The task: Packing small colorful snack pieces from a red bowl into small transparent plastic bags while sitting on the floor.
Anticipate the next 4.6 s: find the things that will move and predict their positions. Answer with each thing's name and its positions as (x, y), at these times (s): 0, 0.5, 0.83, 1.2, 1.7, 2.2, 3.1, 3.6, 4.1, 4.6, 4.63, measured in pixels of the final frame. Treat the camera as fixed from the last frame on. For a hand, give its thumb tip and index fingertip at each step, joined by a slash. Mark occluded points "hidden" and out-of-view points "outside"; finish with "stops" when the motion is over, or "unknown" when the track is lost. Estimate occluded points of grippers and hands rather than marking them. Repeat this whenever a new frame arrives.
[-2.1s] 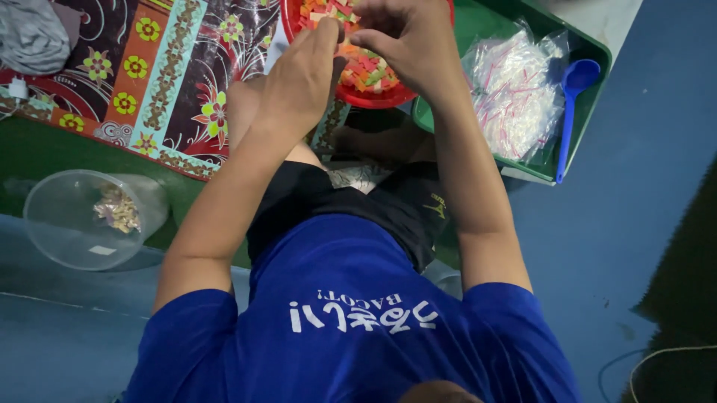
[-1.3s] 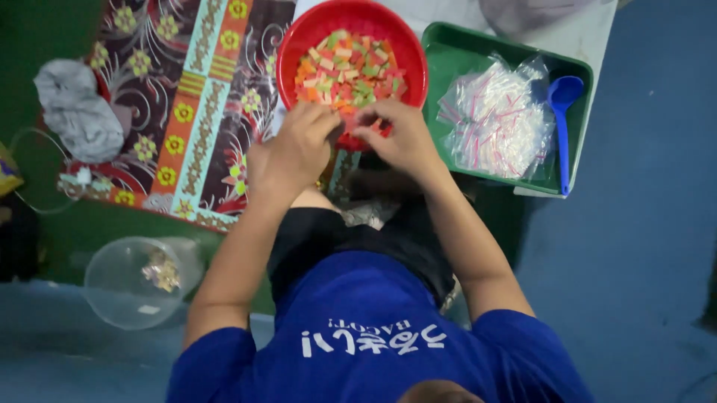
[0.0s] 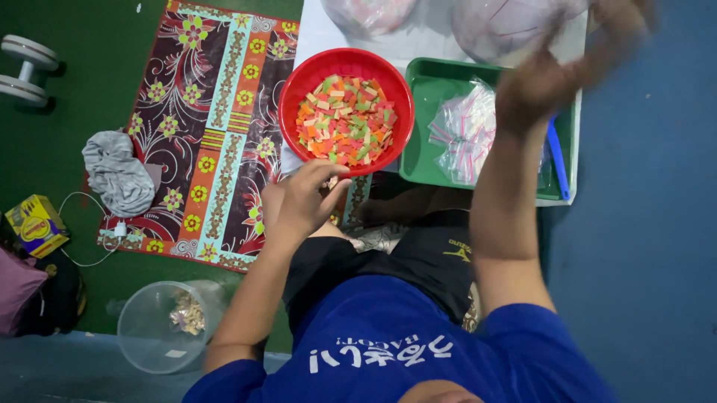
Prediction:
small clear zip bag: hidden hidden (442, 128) (446, 119) (423, 138) (377, 194) (366, 194) (365, 199) (361, 200) (340, 175) (337, 175)
left hand: (346, 184)/(343, 172) (353, 195)/(352, 188) (358, 200)/(357, 193) (361, 203)/(361, 196) (369, 198)/(367, 173) (375, 201)/(374, 196) (368, 206)/(364, 207) (362, 216)/(364, 207) (344, 207)/(355, 200) (334, 186)/(329, 181) (331, 184)/(325, 180)
right hand: (590, 84)/(625, 60) (438, 153)/(449, 136) (436, 146)/(439, 143) (453, 128)/(456, 113) (422, 145)/(433, 129) (380, 203)/(376, 176) (372, 202)/(373, 197) (371, 207)/(374, 204) (370, 218)/(367, 190) (365, 166)/(369, 152) (364, 160)/(369, 146)

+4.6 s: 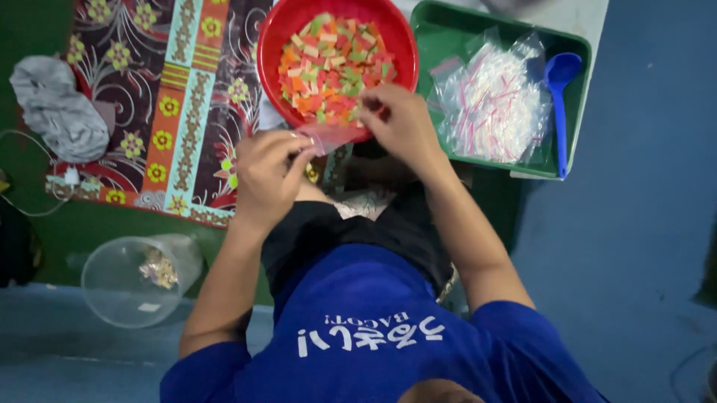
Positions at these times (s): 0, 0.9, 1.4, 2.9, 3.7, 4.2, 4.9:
small clear zip bag: (325, 138) (296, 109) (314, 102) (320, 109) (339, 118) (344, 129) (506, 54)
left hand: (317, 148)/(310, 142) (282, 126)/(277, 115) (305, 114)/(296, 92) (318, 114)/(307, 97) (326, 123)/(330, 115) (342, 141)/(341, 135) (340, 150)/(334, 126)
right hand: (355, 118)/(361, 102) (348, 97)/(344, 96) (342, 92)/(339, 82) (326, 119)/(331, 88) (347, 120)/(349, 112) (349, 138)/(352, 135) (573, 69)/(552, 67)

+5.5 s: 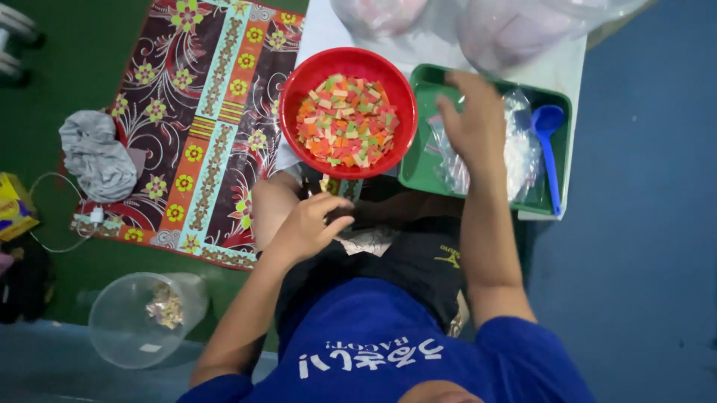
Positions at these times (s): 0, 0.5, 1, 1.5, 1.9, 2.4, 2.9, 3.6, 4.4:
small clear zip bag: (439, 130) (437, 131) (446, 125) (445, 133) (387, 182) (366, 216) (364, 208) (356, 212) (345, 204)
left hand: (347, 220)/(349, 208) (360, 222)/(360, 213) (355, 227)/(357, 219) (361, 233)/(364, 222) (369, 226)/(360, 183) (357, 220)/(361, 215) (353, 225)/(354, 218) (352, 225)/(351, 224) (349, 232)/(353, 224)
right hand: (440, 103)/(452, 79) (437, 157)/(440, 152) (452, 135)/(460, 117) (455, 128)/(462, 132) (401, 185)/(410, 175) (377, 228)/(375, 211) (355, 228)/(361, 220) (362, 224)/(362, 219) (359, 219)/(359, 216)

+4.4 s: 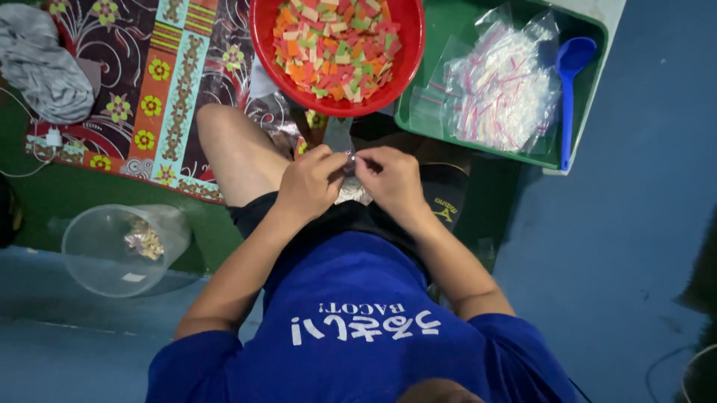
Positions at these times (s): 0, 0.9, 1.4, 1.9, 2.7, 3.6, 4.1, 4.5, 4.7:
small clear zip bag: (341, 141) (261, 75) (276, 49) (293, 47) (309, 60) (328, 98) (330, 110) (365, 93) outside
left hand: (344, 174)/(349, 165) (258, 92)/(253, 79) (276, 63)/(271, 55) (288, 61)/(278, 49) (299, 73)/(305, 64) (326, 112)/(322, 89) (328, 122)/(329, 121) (337, 128)/(331, 116) (328, 139)/(327, 126)
right hand: (356, 160)/(356, 157) (324, 84)/(326, 68) (335, 59)/(335, 57) (323, 36)/(320, 26) (320, 80)/(320, 60) (332, 105)/(336, 101) (335, 121)/(341, 123) (396, 78)/(400, 87) (654, 77)/(620, 73)

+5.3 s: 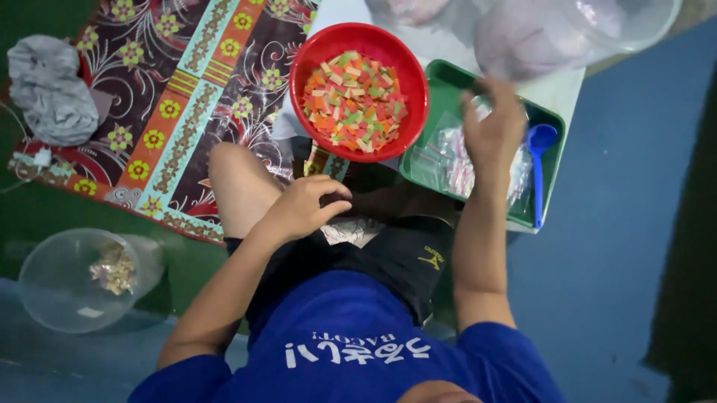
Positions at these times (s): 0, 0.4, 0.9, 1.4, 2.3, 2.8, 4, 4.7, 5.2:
small clear zip bag: (427, 162) (426, 161) (430, 149) (363, 202) (351, 200) (347, 197) (317, 161) (313, 122) (313, 118)
left hand: (344, 206)/(346, 196) (353, 212)/(354, 206) (356, 207)/(356, 177) (359, 197)/(364, 193) (348, 210)/(349, 203) (343, 205)/(342, 195) (310, 174)/(311, 167) (307, 135)/(308, 130) (311, 131)/(311, 131)
right hand: (465, 101)/(479, 79) (436, 155)/(441, 152) (443, 145)/(442, 142) (372, 201)/(382, 180) (349, 207)/(357, 199) (357, 209)/(358, 203) (359, 145)/(363, 127) (360, 134)/(353, 128) (352, 139)/(351, 130)

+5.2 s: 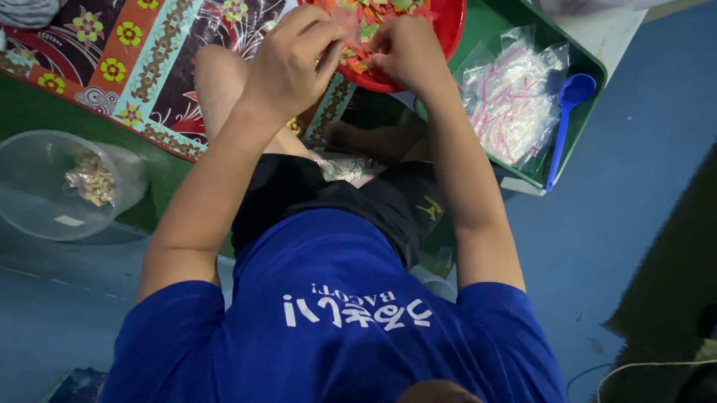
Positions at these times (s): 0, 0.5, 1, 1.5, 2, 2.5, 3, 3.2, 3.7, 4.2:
small clear zip bag: (346, 22) (342, 20) (355, 17) (355, 18) (351, 26) (354, 23) (360, 22) (363, 39) (375, 77) (386, 101)
left hand: (340, 41)/(340, 39) (337, 39)/(343, 29) (341, 38)/(341, 26) (342, 37)/outside (340, 38)/(345, 9) (341, 37)/(341, 22) (348, 38)/(346, 7) (346, 44)/(352, 33) (355, 89)/(376, 68) (374, 119)/(374, 113)
right hand: (376, 63)/(378, 51) (386, 46)/(385, 39) (377, 25)/(376, 5) (383, 31)/(380, 15) (384, 55)/(377, 50) (395, 32)/(394, 19) (379, 23)/(379, 9) (364, 60)/(370, 28) (385, 92)/(389, 89) (385, 120)/(387, 121)

